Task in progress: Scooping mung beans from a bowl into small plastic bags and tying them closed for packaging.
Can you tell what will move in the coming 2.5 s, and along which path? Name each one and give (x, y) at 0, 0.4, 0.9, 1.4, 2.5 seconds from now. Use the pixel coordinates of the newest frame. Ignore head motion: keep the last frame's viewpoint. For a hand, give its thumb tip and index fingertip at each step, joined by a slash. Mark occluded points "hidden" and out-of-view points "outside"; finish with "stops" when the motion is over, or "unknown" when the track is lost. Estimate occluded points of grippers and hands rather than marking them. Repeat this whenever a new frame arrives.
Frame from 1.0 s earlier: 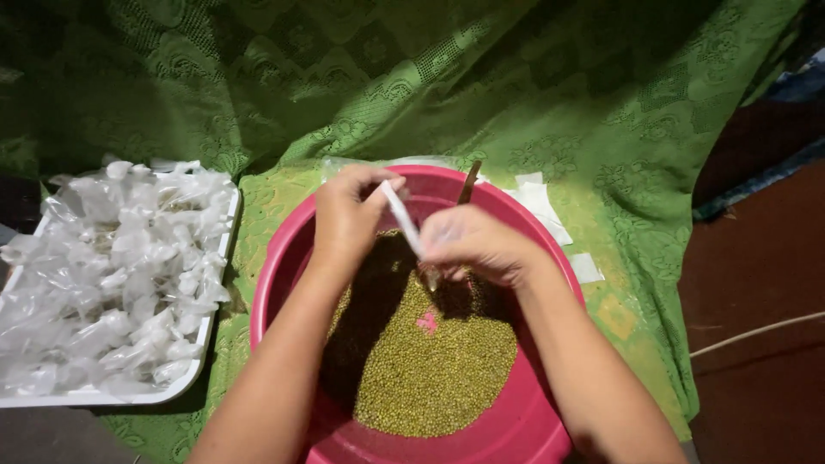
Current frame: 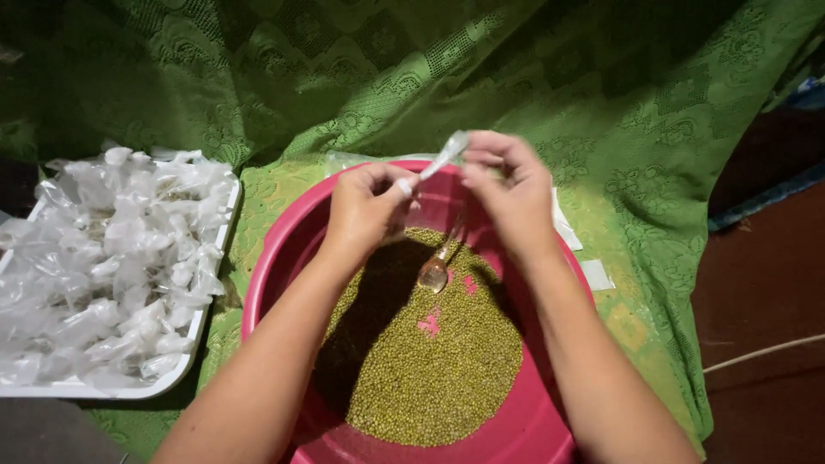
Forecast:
small clear plastic bag of mung beans: (419, 180) (425, 194) (413, 208) (417, 190) hidden
left hand: (415, 189)/(420, 185) (422, 187)/(425, 186) (417, 180)/(427, 196) (418, 208)/(420, 193) (442, 219)/(423, 173)
right hand: (458, 170)/(470, 155) (430, 203)/(429, 201) (424, 205)/(427, 189) (444, 188)/(449, 182) (585, 196)/(583, 174)

